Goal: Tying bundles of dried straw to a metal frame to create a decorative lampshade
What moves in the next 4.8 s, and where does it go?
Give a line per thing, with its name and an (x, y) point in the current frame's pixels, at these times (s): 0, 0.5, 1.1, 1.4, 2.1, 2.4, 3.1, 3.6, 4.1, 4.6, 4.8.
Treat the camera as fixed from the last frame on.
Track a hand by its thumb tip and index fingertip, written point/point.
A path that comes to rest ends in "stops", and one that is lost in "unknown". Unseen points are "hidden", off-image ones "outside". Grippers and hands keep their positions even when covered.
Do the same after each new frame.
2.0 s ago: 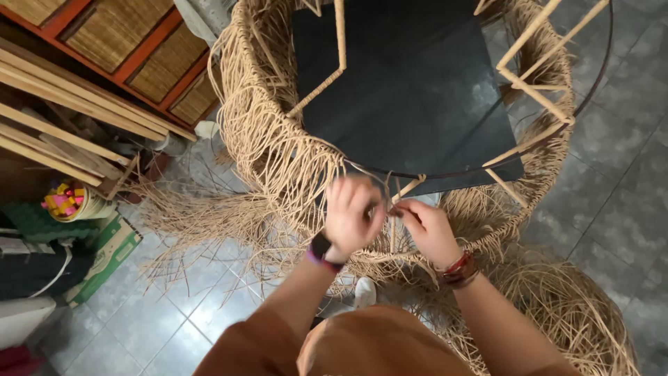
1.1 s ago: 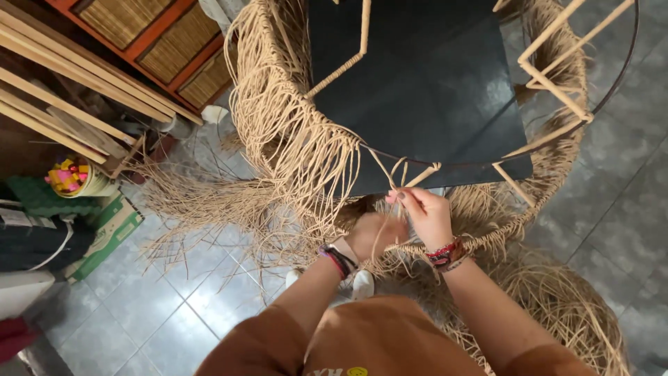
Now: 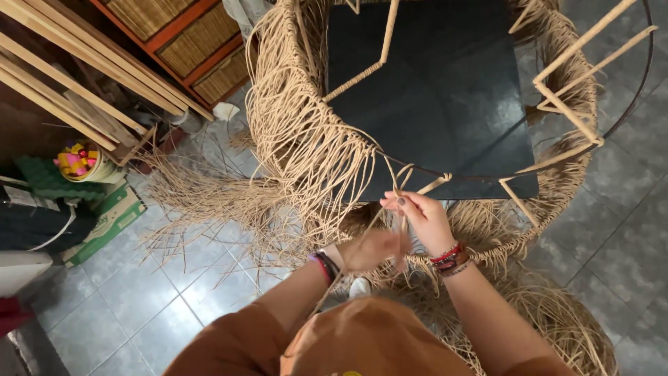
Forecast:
long dried straw strand: (397, 192) (392, 189) (389, 185) (387, 186) (378, 187) (387, 180) (394, 167) (393, 178) (388, 180) (360, 178) (344, 187)
left hand: (402, 235)/(400, 265) (388, 274)/(396, 281) (356, 295)/(365, 295) (363, 287)/(355, 284) (383, 241)/(383, 245) (374, 195)/(384, 181) (391, 108)/(395, 127) (373, 81)/(377, 111) (373, 199)/(369, 227) (372, 219)/(380, 215) (324, 221)/(329, 211)
right hand: (399, 199)/(387, 193) (396, 196)/(386, 191) (394, 191)/(384, 186) (390, 192)/(381, 188) (381, 191)/(373, 185) (385, 193)/(376, 198) (397, 202)/(386, 205) (396, 212)/(384, 215) (367, 237)/(368, 248) (370, 153)/(374, 148) (376, 167)/(381, 144)

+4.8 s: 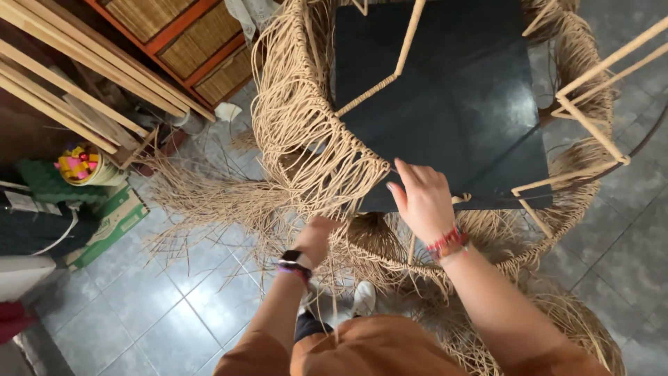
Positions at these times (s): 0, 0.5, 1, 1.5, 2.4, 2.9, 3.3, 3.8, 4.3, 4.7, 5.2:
left hand: (333, 234)/(338, 223) (393, 323)/(409, 315) outside outside outside outside outside outside outside outside outside
right hand: (390, 185)/(396, 162) (411, 345)/(420, 317) outside outside outside outside outside outside outside outside outside

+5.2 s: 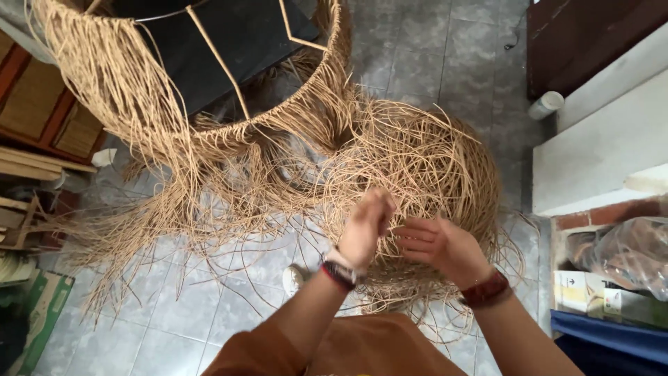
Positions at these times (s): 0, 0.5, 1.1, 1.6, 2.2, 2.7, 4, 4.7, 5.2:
long dried straw strand: (390, 204) (434, 203) (432, 202) (377, 198) (337, 224) (346, 232) (354, 266) (235, 190) (201, 166)
left hand: (376, 191)/(393, 210) (430, 213)/(440, 200) (418, 251)/(423, 235) (368, 187)/(388, 189) (292, 185)/(311, 194) (327, 201)/(350, 193) (354, 271)/(350, 266) (159, 239)/(160, 244) (149, 237)/(163, 223)
right hand: (438, 213)/(405, 222) (433, 234)/(432, 254) (419, 212)/(437, 246) (394, 256)/(386, 268) (381, 245)/(374, 264) (361, 249)/(369, 274) (363, 268)/(360, 267) (304, 178)/(309, 176) (245, 153)/(252, 154)

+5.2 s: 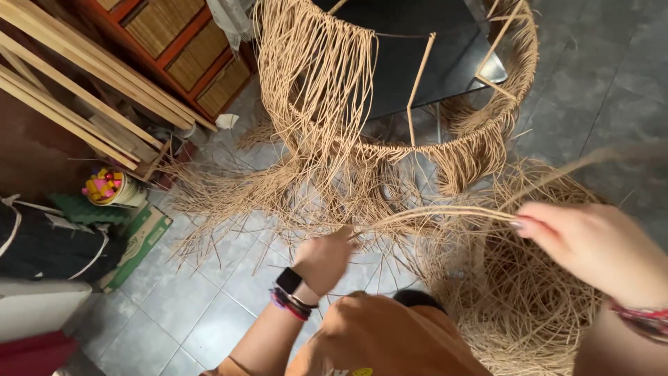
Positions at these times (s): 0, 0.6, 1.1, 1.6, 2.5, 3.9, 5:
long dried straw strand: (436, 211) (398, 171) (413, 108) (396, 78) (399, 61) (402, 60) (389, 75)
left hand: (341, 253)/(353, 242) (413, 195)/(402, 184) (410, 123)/(404, 109) (352, 90)/(355, 88) (401, 92)/(396, 103) (397, 89)/(400, 103) (406, 118)/(409, 121)
right hand: (527, 231)/(522, 229) (407, 179)/(401, 178) (425, 100)/(413, 103) (446, 70)/(435, 72) (410, 47)/(414, 12) (408, 63)/(408, 65) (394, 69)/(390, 68)

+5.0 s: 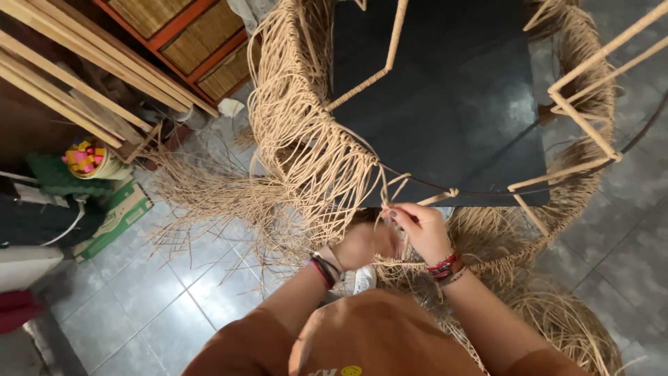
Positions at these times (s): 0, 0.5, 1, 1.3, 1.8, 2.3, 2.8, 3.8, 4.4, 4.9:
long dried straw strand: (386, 198) (385, 200) (383, 194) (381, 195) (377, 200) (378, 190) (394, 175) (390, 183) (384, 190) hidden
left hand: (394, 249)/(397, 255) (389, 223)/(400, 226) (385, 263)/(379, 276) (383, 258)/(385, 247) (361, 267)/(360, 272) (381, 201)/(383, 198) (390, 133)/(386, 135) (373, 138)/(377, 132) (373, 210)/(383, 214) (301, 249)/(294, 222)
right hand: (388, 210)/(384, 206) (393, 213)/(388, 210) (390, 212)/(385, 209) (387, 212)/(383, 207) (381, 208)/(376, 204) (385, 209)/(379, 208) (403, 210)/(392, 206) (391, 232)/(380, 229) (392, 182)/(395, 171) (407, 240)/(412, 215)

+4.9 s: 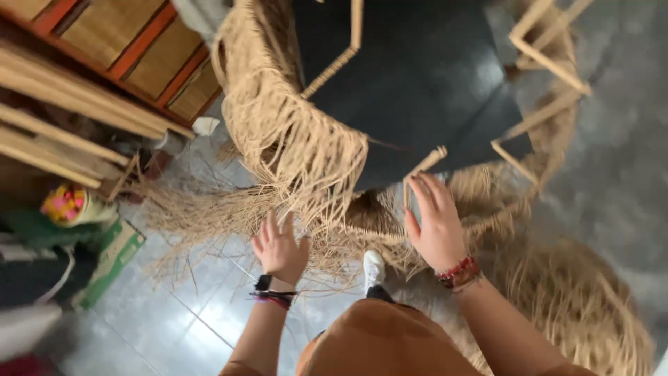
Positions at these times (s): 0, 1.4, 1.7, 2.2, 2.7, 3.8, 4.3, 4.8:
left hand: (306, 240)/(294, 215) outside outside outside outside outside outside outside
right hand: (408, 205)/(408, 178) outside outside outside outside outside outside outside

